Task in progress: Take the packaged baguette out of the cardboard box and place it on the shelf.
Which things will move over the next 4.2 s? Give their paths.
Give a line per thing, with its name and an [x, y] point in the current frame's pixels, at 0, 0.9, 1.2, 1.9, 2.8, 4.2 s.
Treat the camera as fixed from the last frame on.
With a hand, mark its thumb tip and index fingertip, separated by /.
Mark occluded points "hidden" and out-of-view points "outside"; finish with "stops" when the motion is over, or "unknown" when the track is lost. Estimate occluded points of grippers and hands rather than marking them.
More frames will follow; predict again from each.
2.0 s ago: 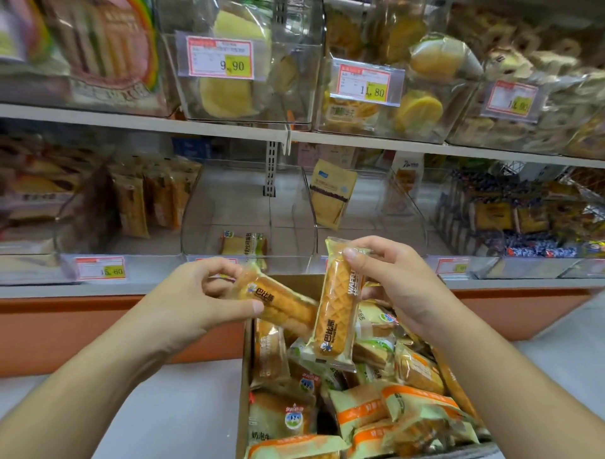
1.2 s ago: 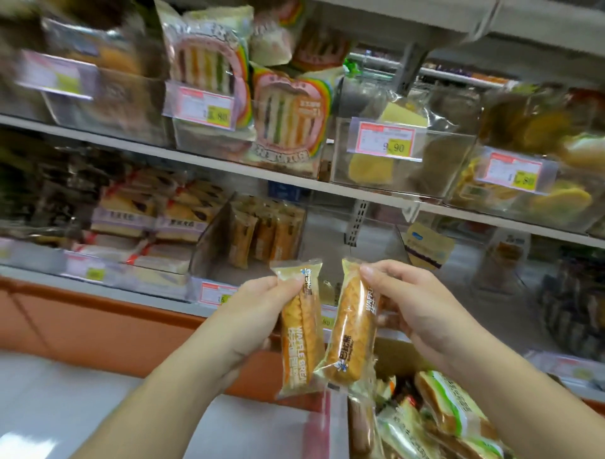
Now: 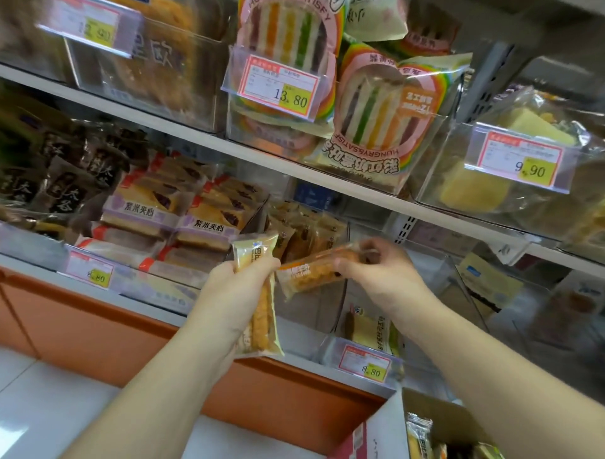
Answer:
packaged waffle baguette: [320, 269] [313, 274] [306, 281] [306, 281] [305, 280] hidden
packaged waffle baguette: [257, 295] [259, 280] [274, 280] [289, 261] [286, 257] hidden
left hand: [284, 257]/[273, 270] [270, 266]/[256, 251] [288, 279]/[280, 248] [257, 273]/[256, 256] [260, 267]/[260, 255] outside
right hand: [333, 257]/[350, 244] [319, 241]/[323, 236] [273, 248]/[274, 237] [290, 243]/[297, 228] [301, 241]/[315, 221] outside

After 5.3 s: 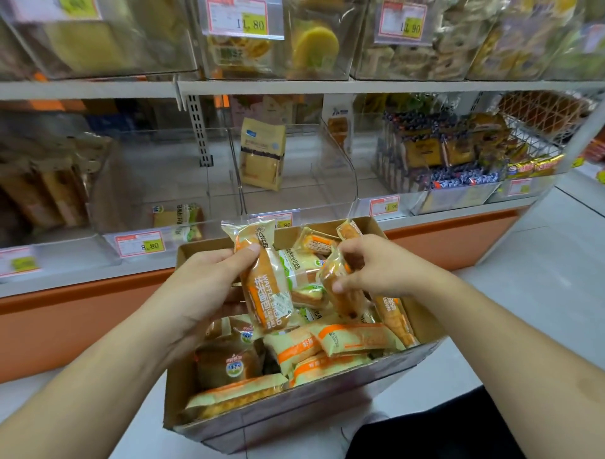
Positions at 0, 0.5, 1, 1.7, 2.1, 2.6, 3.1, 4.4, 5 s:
packaged waffle baguette: [263, 276] [257, 276] [243, 256] [185, 239] [87, 223] outside [52, 202] [57, 206] [57, 206]
packaged waffle baguette: [342, 283] [317, 277] [280, 266] [266, 238] [180, 223] [33, 187] [78, 206] [83, 203] [83, 203]
left hand: [259, 245]/[273, 269] [272, 280]/[269, 261] [274, 277]/[264, 253] [197, 245]/[196, 227] [89, 222]/[86, 204] outside [24, 207]/[33, 193] [249, 294]/[244, 267] [297, 310]/[301, 298]
right hand: [330, 289]/[339, 277] [310, 235]/[312, 246] [284, 275]/[278, 249] [294, 250]/[289, 232] [201, 199]/[203, 200] [23, 160]/[40, 142] [67, 192]/[74, 172] [288, 270]/[287, 252] [339, 327]/[333, 309]

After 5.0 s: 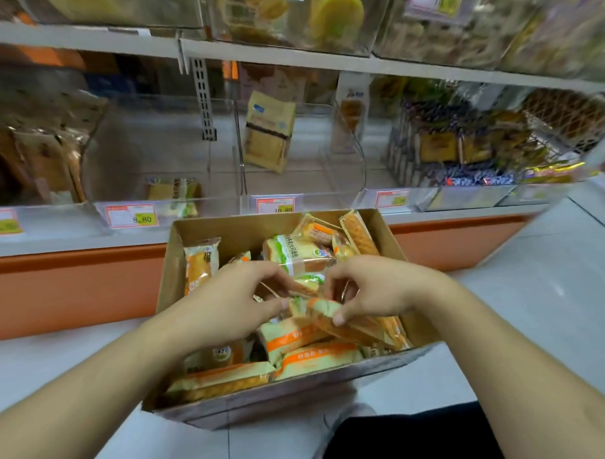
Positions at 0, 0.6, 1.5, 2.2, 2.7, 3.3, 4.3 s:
packaged waffle baguette: [348, 323] [284, 284] [260, 271] [240, 274] [181, 236] [55, 202] outside
packaged waffle baguette: [359, 235] [359, 238] [360, 242] [276, 267] [206, 215] [180, 190] outside
left hand: [291, 302]/[296, 289] [279, 269]/[272, 261] [257, 250]/[257, 249] [254, 239]/[257, 248] [215, 237]/[203, 210] [86, 223]/[55, 163] outside
right hand: [334, 322]/[329, 303] [320, 247]/[317, 236] [355, 231]/[355, 205] [268, 219]/[281, 217] [225, 237]/[227, 234] [219, 210]/[220, 181] outside

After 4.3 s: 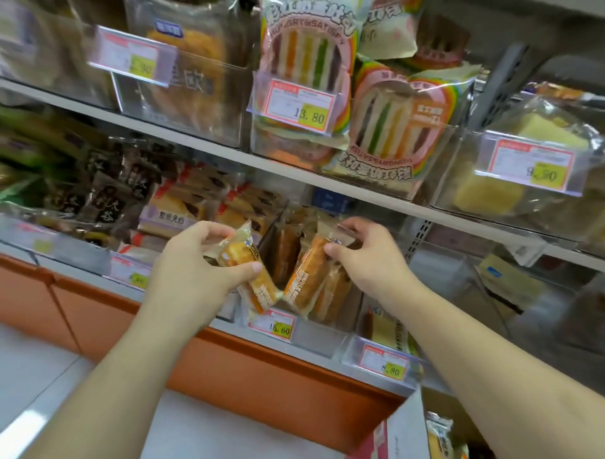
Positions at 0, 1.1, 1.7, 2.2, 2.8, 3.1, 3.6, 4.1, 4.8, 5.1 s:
packaged waffle baguette: [248, 270] [249, 273] [336, 278] [341, 292] [334, 293] [334, 293] hidden hidden hidden hidden
packaged waffle baguette: [310, 270] [301, 279] [306, 272] [310, 265] [310, 265] [310, 265] hidden hidden hidden hidden
left hand: [262, 266]/[237, 239] [260, 263]/[248, 238] [351, 270]/[337, 238] [331, 288]/[333, 267] [345, 292]/[333, 257] [521, 423]/[506, 382] outside outside outside outside
right hand: [325, 240]/[333, 221] [297, 238]/[292, 220] [352, 247]/[353, 235] [341, 275]/[348, 262] [402, 311]/[402, 284] [568, 454]/[566, 425] outside outside outside outside

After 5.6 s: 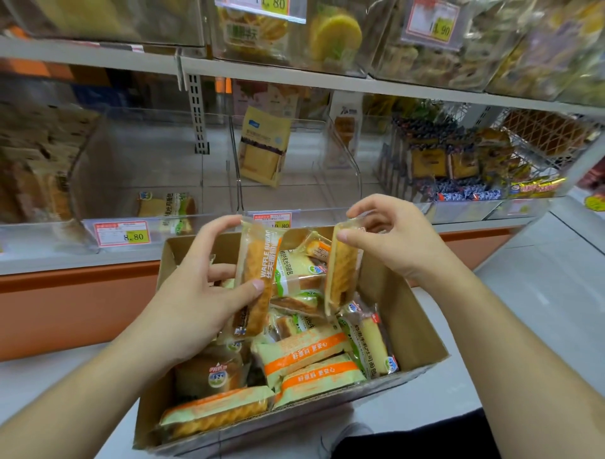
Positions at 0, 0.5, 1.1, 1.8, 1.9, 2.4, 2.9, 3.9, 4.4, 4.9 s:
packaged waffle baguette: [254, 279] [246, 274] [156, 234] outside outside outside outside outside outside outside
packaged waffle baguette: [343, 268] [279, 292] [201, 230] [41, 193] [5, 180] [2, 184] [17, 193] stops
left hand: [264, 284]/[246, 217] [261, 286]/[258, 255] [194, 254]/[186, 224] outside outside outside outside outside outside [86, 227]/[93, 204]
right hand: [338, 234]/[349, 219] [286, 224]/[295, 248] [215, 262]/[214, 253] [79, 183]/[83, 165] [35, 164]/[45, 145] outside outside outside outside [199, 236]/[194, 220]

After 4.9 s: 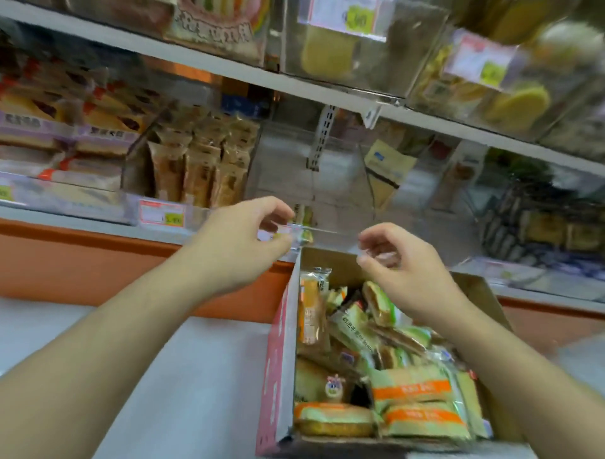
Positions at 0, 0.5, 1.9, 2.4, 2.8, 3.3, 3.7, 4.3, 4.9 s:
packaged waffle baguette: [313, 310] [314, 312] [295, 233] [221, 173] [222, 183] [196, 175] [218, 185] [224, 192] [221, 192]
left hand: [293, 232]/[295, 213] [321, 312]/[316, 262] [298, 237]/[308, 202] [201, 180]/[195, 139] [216, 180]/[206, 155] [187, 171]/[182, 151] [209, 181]/[199, 168] [222, 183]/[216, 183] [220, 178]/[201, 144]
right hand: [361, 258]/[360, 243] [311, 324]/[321, 272] [305, 227]/[311, 201] [215, 158]/[220, 132] [257, 174]/[237, 153] [235, 173]/[236, 169] [241, 145]/[241, 139] [226, 172]/[229, 146] [275, 167]/[272, 149]

